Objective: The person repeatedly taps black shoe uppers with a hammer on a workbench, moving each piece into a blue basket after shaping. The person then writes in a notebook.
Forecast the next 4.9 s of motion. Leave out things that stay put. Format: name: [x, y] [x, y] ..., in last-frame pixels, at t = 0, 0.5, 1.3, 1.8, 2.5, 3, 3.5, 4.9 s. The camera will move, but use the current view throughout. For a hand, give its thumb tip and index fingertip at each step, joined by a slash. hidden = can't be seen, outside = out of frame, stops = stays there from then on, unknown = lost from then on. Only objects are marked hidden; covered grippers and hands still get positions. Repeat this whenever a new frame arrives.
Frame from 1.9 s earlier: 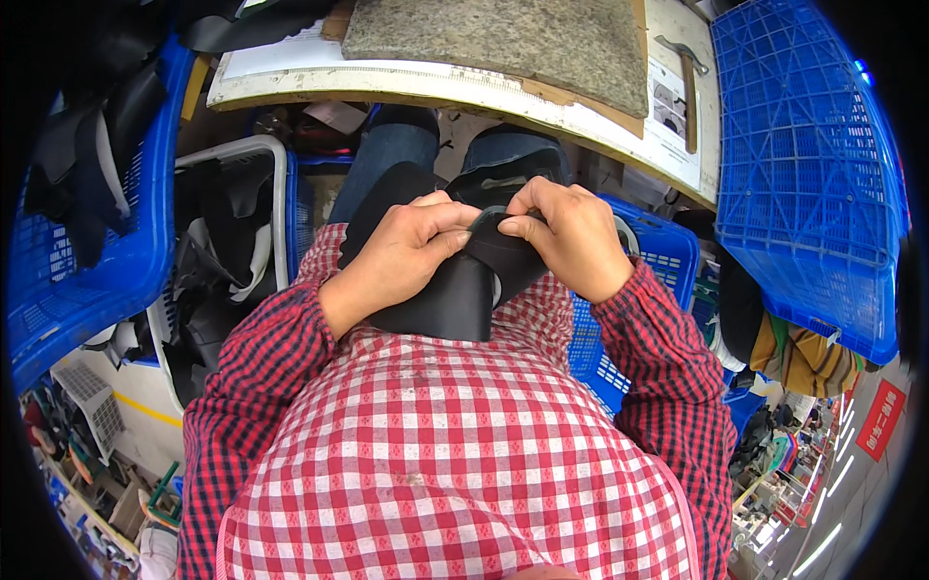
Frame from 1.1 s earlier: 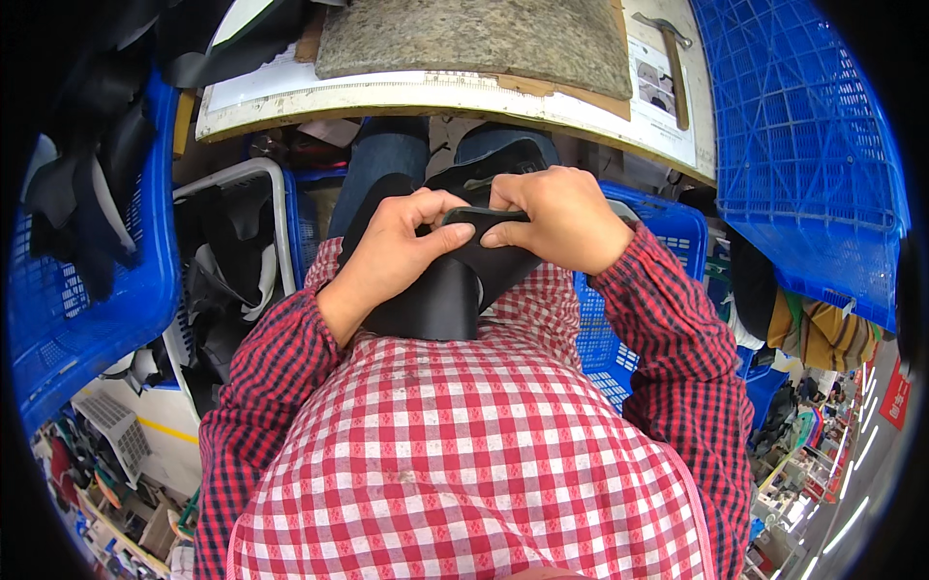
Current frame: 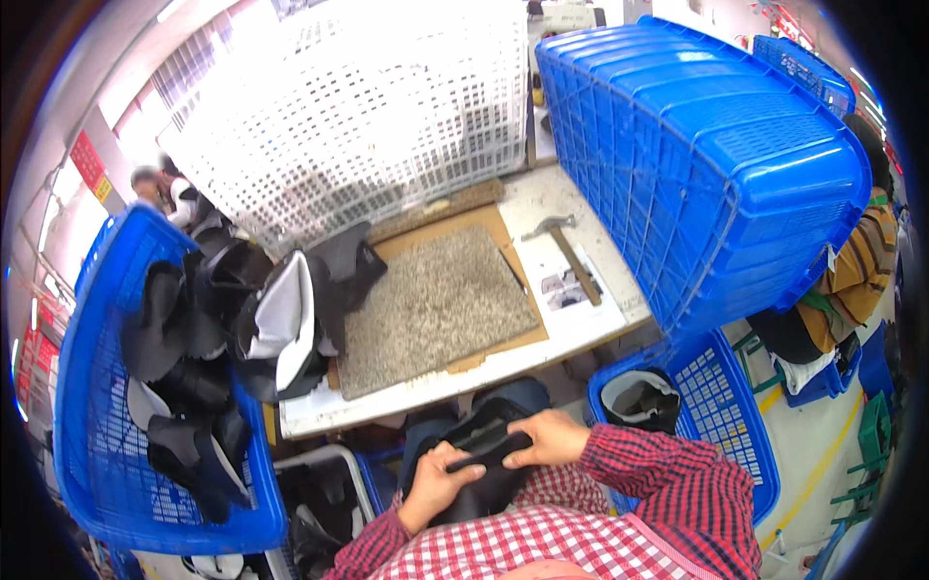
hammer with wooden handle: [566, 251] [566, 251] [566, 251] [566, 251] [566, 251] [566, 251] [566, 251] [484, 277]
black leather shoe upper: [476, 467] [491, 462] [498, 458] [501, 433] [503, 457] [414, 271] [426, 298] [419, 319]
left hand: [481, 473]/[476, 464] [510, 469]/[506, 457] [515, 456]/[500, 437] [523, 467]/[511, 415] [510, 431]/[501, 410] [393, 313]/[409, 259] [414, 346]/[414, 289] [420, 327]/[403, 288]
right hand: [511, 463]/[509, 436] [527, 464]/[527, 444] [533, 472]/[536, 450] [535, 456]/[530, 437] [531, 480]/[529, 468] [445, 320]/[442, 311] [518, 314]/[502, 305] [498, 295]/[514, 291]

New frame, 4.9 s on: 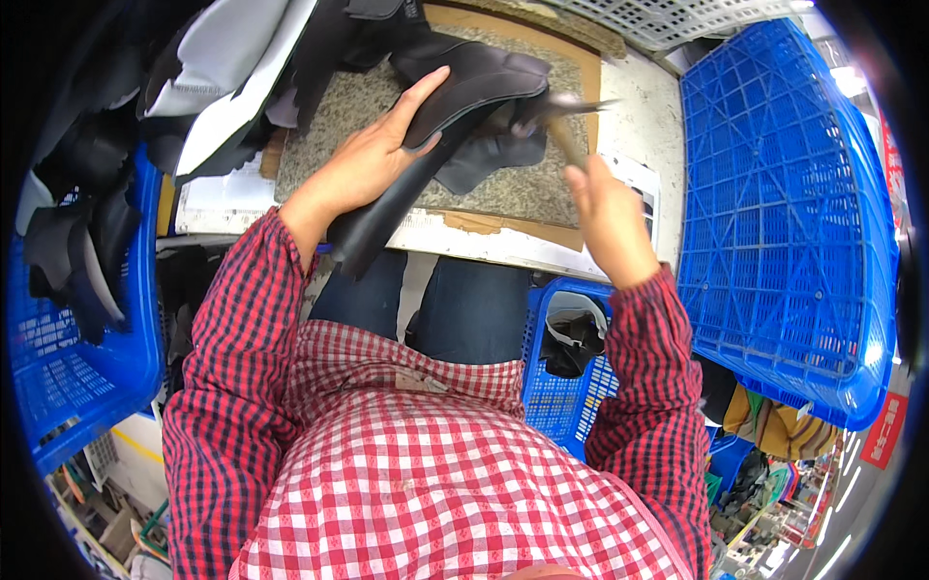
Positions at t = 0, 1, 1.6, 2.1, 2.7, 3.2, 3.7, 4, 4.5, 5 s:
hammer with wooden handle: [563, 133] [543, 156] [540, 149] [587, 133] [560, 220] [581, 207] [565, 183] [563, 155] [626, 152] [548, 343]
black leather shoe upper: [443, 130] [444, 123] [450, 124] [454, 121] [506, 112] [569, 101] [578, 104] [568, 114] [546, 119] [365, 290]
left hand: [439, 142]/[447, 76] [437, 145]/[442, 77] [439, 147]/[444, 74] [440, 146]/[446, 77] [449, 85]/[532, 76] [531, 226]/[589, 154] [515, 108]/[555, 96] [557, 88]/[579, 78] [559, 86]/[586, 74] [302, 326]/[298, 278]
right hand: [565, 167]/[584, 176] [536, 200]/[553, 200] [544, 183]/[566, 182] [574, 170]/[594, 179] [553, 260]/[569, 261] [570, 241]/[579, 248] [568, 221]/[582, 225] [564, 187]/[586, 186] [606, 187]/[616, 191] [540, 379]/[526, 337]

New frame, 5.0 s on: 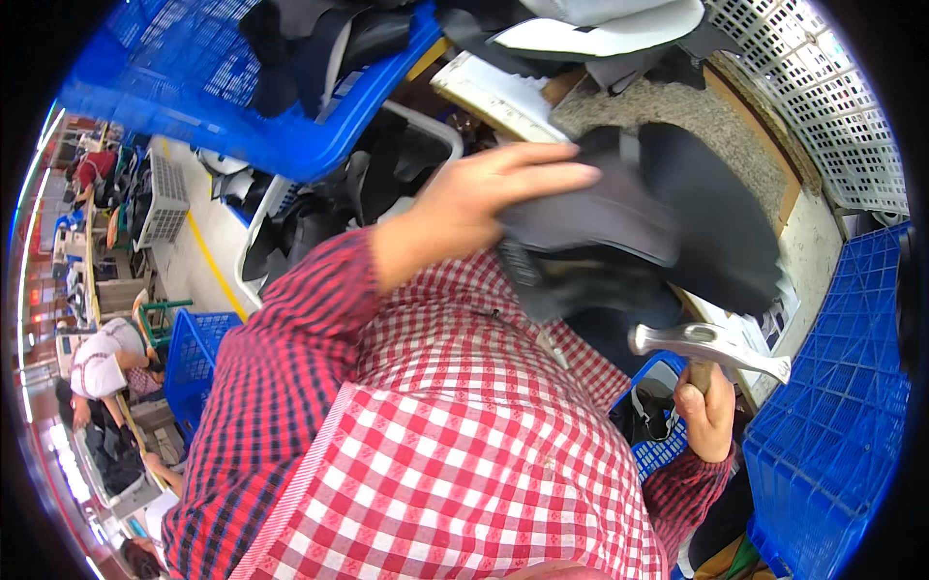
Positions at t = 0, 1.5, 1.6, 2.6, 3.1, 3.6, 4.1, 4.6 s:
hammer with wooden handle: [703, 362] [589, 267] [590, 267] [677, 306] [709, 292] [727, 167] [748, 187] [692, 184]
black leather shoe upper: [653, 61] hidden hidden [675, 28] [726, 123] [691, 114] [681, 107] [696, 119]
blue plastic basket: [232, 72] [262, 9] [264, 3] outside stops
left hand: [540, 219]/[583, 177] [287, 113]/[252, 118] [281, 106]/[248, 110] outside [665, 117]/[708, 97] [671, 121]/[693, 92] [677, 129]/[697, 96] [660, 152]/[708, 105]
right hand: [678, 390]/[682, 352] [583, 300]/[596, 308] [584, 299]/[597, 309] [656, 328]/[652, 340] [692, 319]/[696, 328] [726, 189]/[735, 207] [721, 201]/[731, 219] [688, 213]/[703, 223]

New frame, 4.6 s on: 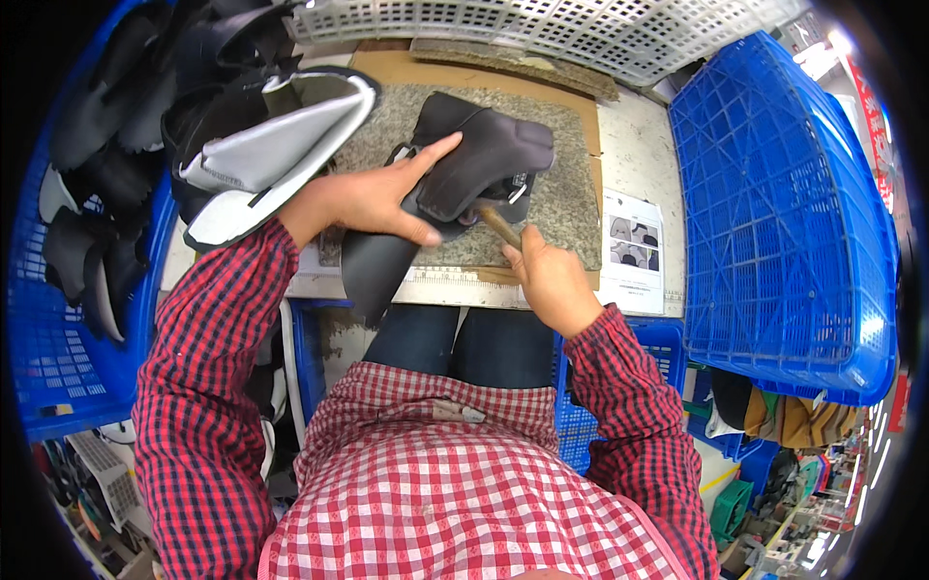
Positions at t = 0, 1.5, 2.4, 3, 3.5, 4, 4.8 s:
hammer with wooden handle: [493, 219] [570, 309] [544, 248] [583, 255] [533, 331] [459, 334] [548, 342]
black leather shoe upper: [450, 186] [590, 128] [569, 192] [567, 187] [302, 347] [207, 418] hidden
black shoe upper with white lining: [269, 152] [269, 152] [269, 152] [269, 152] [269, 152] [269, 152] [406, 158]
left hand: [439, 233]/[462, 132] [490, 106]/[558, 89] [518, 169]/[564, 155] [519, 162]/[567, 150] unknown
right hand: [506, 252]/[527, 248] [570, 341]/[577, 345] [556, 271]/[576, 269] [583, 285]/[594, 284] [533, 362]/[543, 364] [465, 364]/[482, 371] [546, 373]/[550, 385]

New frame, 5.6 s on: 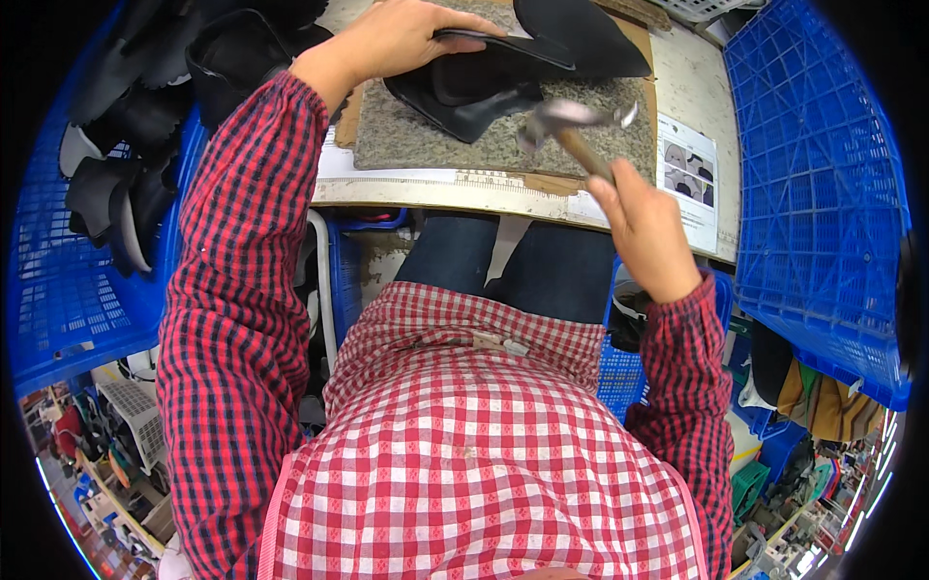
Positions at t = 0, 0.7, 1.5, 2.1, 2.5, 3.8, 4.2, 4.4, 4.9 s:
hammer with wooden handle: [578, 145] [557, 71] [541, 110] [646, 97] [562, 135] [565, 113] [551, 118] [588, 112] [595, 151]
black shoe upper with white lining: [501, 70] [487, 56] [494, 51] [455, 21] [476, 98] [489, 102] [499, 99] [498, 100] [472, 94]
left hand: [461, 46]/[482, 30] [476, 16]/[481, 7] [440, 54]/[430, 9] outside [477, 71]/[503, 18] [498, 95]/[500, 38] [496, 95]/[492, 31] [498, 96]/[498, 36] [409, 147]/[426, 73]
right hand: [593, 190]/[613, 192] [566, 96]/[594, 106] [550, 142]/[574, 144] [639, 154]/[654, 159] [565, 163]/[585, 168] [562, 146]/[587, 147] [566, 148]/[590, 147] [597, 135]/[618, 141] [596, 185]/[601, 184]

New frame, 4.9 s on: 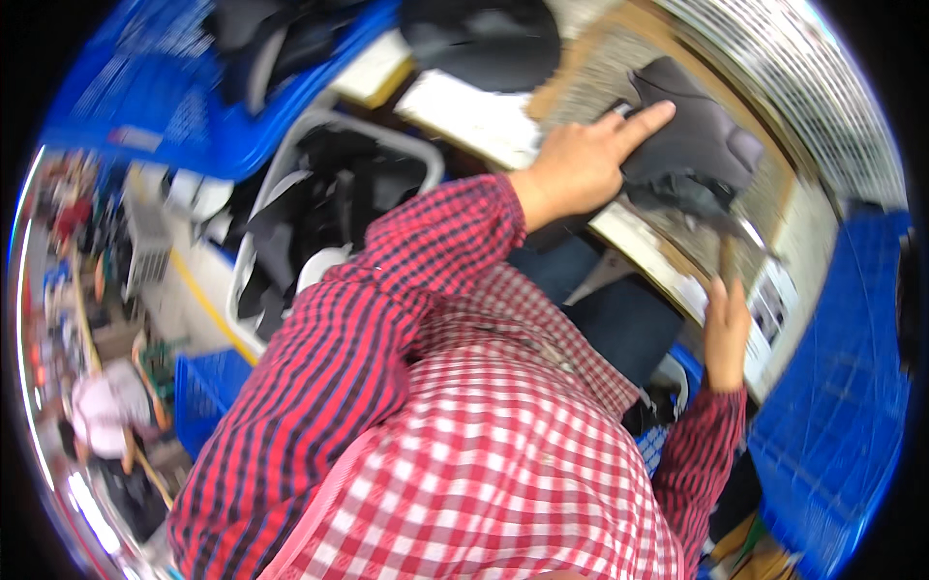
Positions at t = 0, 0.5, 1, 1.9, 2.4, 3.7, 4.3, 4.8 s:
hammer with wooden handle: [727, 254] [710, 242] [684, 257] [711, 271] [702, 240] [753, 206] [729, 209] [760, 233]
black shoe upper with white lining: [675, 152] [317, 205] hidden hidden hidden hidden hidden hidden
black leather shoe upper: [479, 36] [479, 36] [479, 36] [687, 144] [677, 165] [677, 157] [684, 162] [776, 203]
left hand: [603, 160]/[658, 112] [303, 246]/[314, 208] [476, 53]/[413, 3] [694, 114]/[734, 86] [675, 129]/[717, 111] [677, 156]/[690, 115] [684, 162]/[694, 115] [795, 187]/[838, 173]
right hand: [715, 282]/[716, 282] [698, 274]/[691, 282] [673, 281]/[670, 304] [694, 300]/[702, 306] [692, 266]/[703, 275] [730, 232]/[741, 248] [706, 241]/[719, 253] [743, 271]/[752, 284]

